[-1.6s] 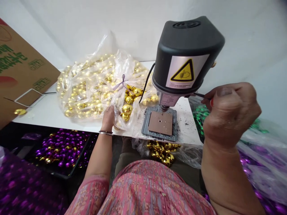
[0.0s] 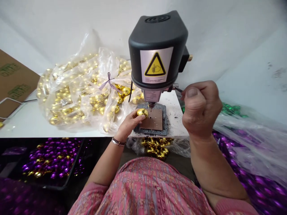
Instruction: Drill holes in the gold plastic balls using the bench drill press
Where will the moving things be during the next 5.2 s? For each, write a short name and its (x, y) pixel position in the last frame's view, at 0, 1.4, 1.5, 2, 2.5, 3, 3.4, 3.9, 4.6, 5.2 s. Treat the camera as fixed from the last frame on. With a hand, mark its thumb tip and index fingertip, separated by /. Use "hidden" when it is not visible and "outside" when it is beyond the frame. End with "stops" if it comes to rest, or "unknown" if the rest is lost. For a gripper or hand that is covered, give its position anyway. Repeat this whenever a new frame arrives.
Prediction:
drill press feed lever with red grip: (181, 91) (180, 103) (179, 102) (177, 103) (185, 86) (183, 90) (182, 90) (182, 90) (186, 89) (184, 86)
gold plastic ball: (142, 113) (152, 115) (152, 115) (152, 115) (153, 132) hidden hidden hidden hidden hidden
gold plastic ball: hidden hidden hidden hidden hidden hidden hidden (139, 119) (148, 115) (152, 115)
left hand: (145, 116)/(145, 113) (154, 120)/(152, 110) (154, 120)/(151, 110) (154, 120)/(152, 109) (154, 141)/(154, 124) (114, 109)/(117, 106) (116, 109)/(116, 104) (139, 122)/(137, 113) (150, 119)/(148, 111) (152, 120)/(153, 109)
right hand: (192, 88)/(182, 95) (176, 113)/(174, 111) (176, 114)/(173, 111) (174, 116)/(172, 113) (200, 68)/(191, 86) (198, 77)/(188, 90) (197, 81)/(185, 92) (196, 84)/(184, 93) (195, 82)/(185, 92) (185, 77)/(192, 94)

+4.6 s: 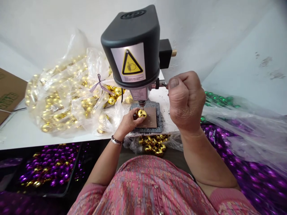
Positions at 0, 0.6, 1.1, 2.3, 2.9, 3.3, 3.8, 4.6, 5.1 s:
drill press feed lever with red grip: (167, 85) (166, 83) (168, 98) (165, 87) (165, 88) (165, 90) stops
gold plastic ball: hidden hidden hidden hidden hidden hidden (110, 119) (107, 116) (131, 119)
left hand: (143, 118)/(141, 110) (146, 119)/(146, 107) (148, 119)/(147, 109) (144, 124)/(142, 113) (93, 118)/(89, 114) (111, 123)/(93, 117) (104, 125)/(94, 116) (112, 118)/(107, 111) (124, 116)/(129, 111)
right hand: (173, 78)/(168, 89) (165, 74)/(175, 90) (164, 104)/(163, 109) (175, 70)/(169, 89) (176, 78)/(168, 90) (173, 84)/(166, 93) (173, 90)/(166, 95) (172, 95)/(164, 98) (170, 97)/(164, 99)

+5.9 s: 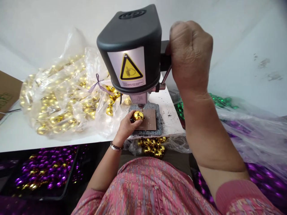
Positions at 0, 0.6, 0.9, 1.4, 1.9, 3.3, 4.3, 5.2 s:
drill press feed lever with red grip: (167, 73) (168, 74) (167, 97) (165, 102) (165, 99) (166, 92) stops
gold plastic ball: (139, 116) (144, 115) (145, 116) (145, 116) (145, 116) hidden hidden hidden
gold plastic ball: (110, 111) (110, 111) (110, 111) (110, 111) (110, 111) (109, 113) (138, 116) (141, 115)
left hand: (141, 120)/(138, 111) (146, 121)/(145, 110) (146, 121)/(146, 110) (146, 122)/(146, 112) (147, 122)/(146, 112) (115, 115)/(106, 105) (141, 120)/(138, 111) (144, 118)/(141, 110)
right hand: (175, 20)/(175, 45) (172, 21)/(175, 48) (168, 100)/(168, 105) (166, 115)/(160, 111) (170, 108)/(163, 106) (177, 87)/(168, 92) (174, 92)/(167, 97) (173, 97)/(166, 100)

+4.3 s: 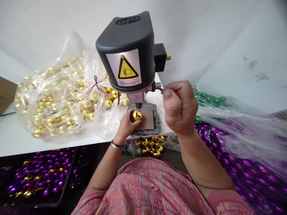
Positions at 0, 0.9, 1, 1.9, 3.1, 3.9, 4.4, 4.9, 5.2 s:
drill press feed lever with red grip: (163, 90) (162, 92) (162, 92) (161, 101) (159, 91) (161, 93) (160, 93) (162, 92) (161, 89)
gold plastic ball: (136, 116) (139, 115) (141, 116) (142, 116) hidden hidden hidden hidden hidden
gold plastic ball: hidden hidden hidden hidden hidden (105, 104) (130, 117) (137, 116) (140, 116)
left hand: (139, 120)/(136, 111) (142, 118)/(139, 110) (143, 120)/(140, 111) (144, 121)/(143, 110) (106, 106)/(110, 102) (106, 104)/(106, 98) (134, 119)/(132, 113) (142, 121)/(138, 111) (144, 121)/(142, 110)
right hand: (167, 90)/(162, 96) (167, 94)/(162, 98) (167, 95)/(161, 98) (160, 111)/(159, 111) (166, 80)/(168, 92) (168, 92)/(164, 97) (164, 94)/(162, 100) (166, 94)/(161, 100) (167, 88)/(162, 96)

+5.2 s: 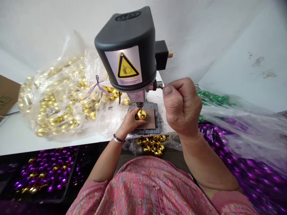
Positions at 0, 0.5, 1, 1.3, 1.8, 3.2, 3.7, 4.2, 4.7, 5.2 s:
drill press feed lever with red grip: (163, 88) (163, 94) (162, 99) (162, 100) (162, 87) (161, 89) (163, 91) (162, 92) (163, 92) (162, 74)
gold plastic ball: (141, 115) (144, 115) (144, 115) (144, 115) (141, 124) hidden hidden hidden hidden hidden
gold plastic ball: hidden hidden hidden hidden hidden hidden (119, 113) (137, 114) stops
left hand: (145, 120)/(143, 109) (147, 121)/(145, 110) (146, 121)/(145, 109) (146, 121)/(145, 110) (144, 130)/(143, 119) (120, 97)/(120, 92) (118, 113)/(120, 109) (141, 117)/(137, 111) (143, 118)/(141, 111) (142, 115)/(140, 110)
right hand: (168, 87)/(163, 95) (165, 98)/(164, 105) (161, 113)/(159, 110) (161, 114)/(160, 111) (169, 68)/(170, 86) (168, 90)/(164, 96) (169, 95)/(164, 98) (167, 95)/(163, 99) (168, 93)/(163, 98) (168, 24)/(170, 49)

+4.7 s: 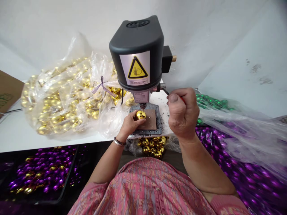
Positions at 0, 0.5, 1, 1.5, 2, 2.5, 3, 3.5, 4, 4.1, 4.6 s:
drill press feed lever with red grip: (167, 93) (167, 77) (168, 76) (167, 100) (165, 102) (167, 87) (166, 88) (166, 89) (170, 82) (169, 77) (167, 76)
gold plastic ball: (141, 115) (140, 114) (145, 116) (145, 116) (145, 116) (148, 135) hidden hidden hidden hidden hidden
gold plastic ball: hidden hidden hidden hidden hidden hidden hidden (111, 104) (136, 118) (138, 118) (140, 116)
left hand: (144, 119)/(143, 112) (143, 116)/(142, 111) (148, 120)/(145, 110) (147, 120)/(146, 111) (148, 121)/(146, 110) (145, 135)/(144, 122) (119, 102)/(118, 99) (117, 107)/(110, 95) (139, 121)/(135, 113) (140, 121)/(136, 113) (143, 120)/(140, 111)
right hand: (173, 94)/(167, 99) (174, 32)/(175, 54) (173, 36)/(177, 60) (166, 111)/(163, 110) (164, 114)/(162, 111) (177, 74)/(171, 87) (175, 82)/(168, 90) (175, 85)/(170, 92) (178, 55)/(179, 78) (174, 39)/(181, 64) (171, 28)/(176, 51)

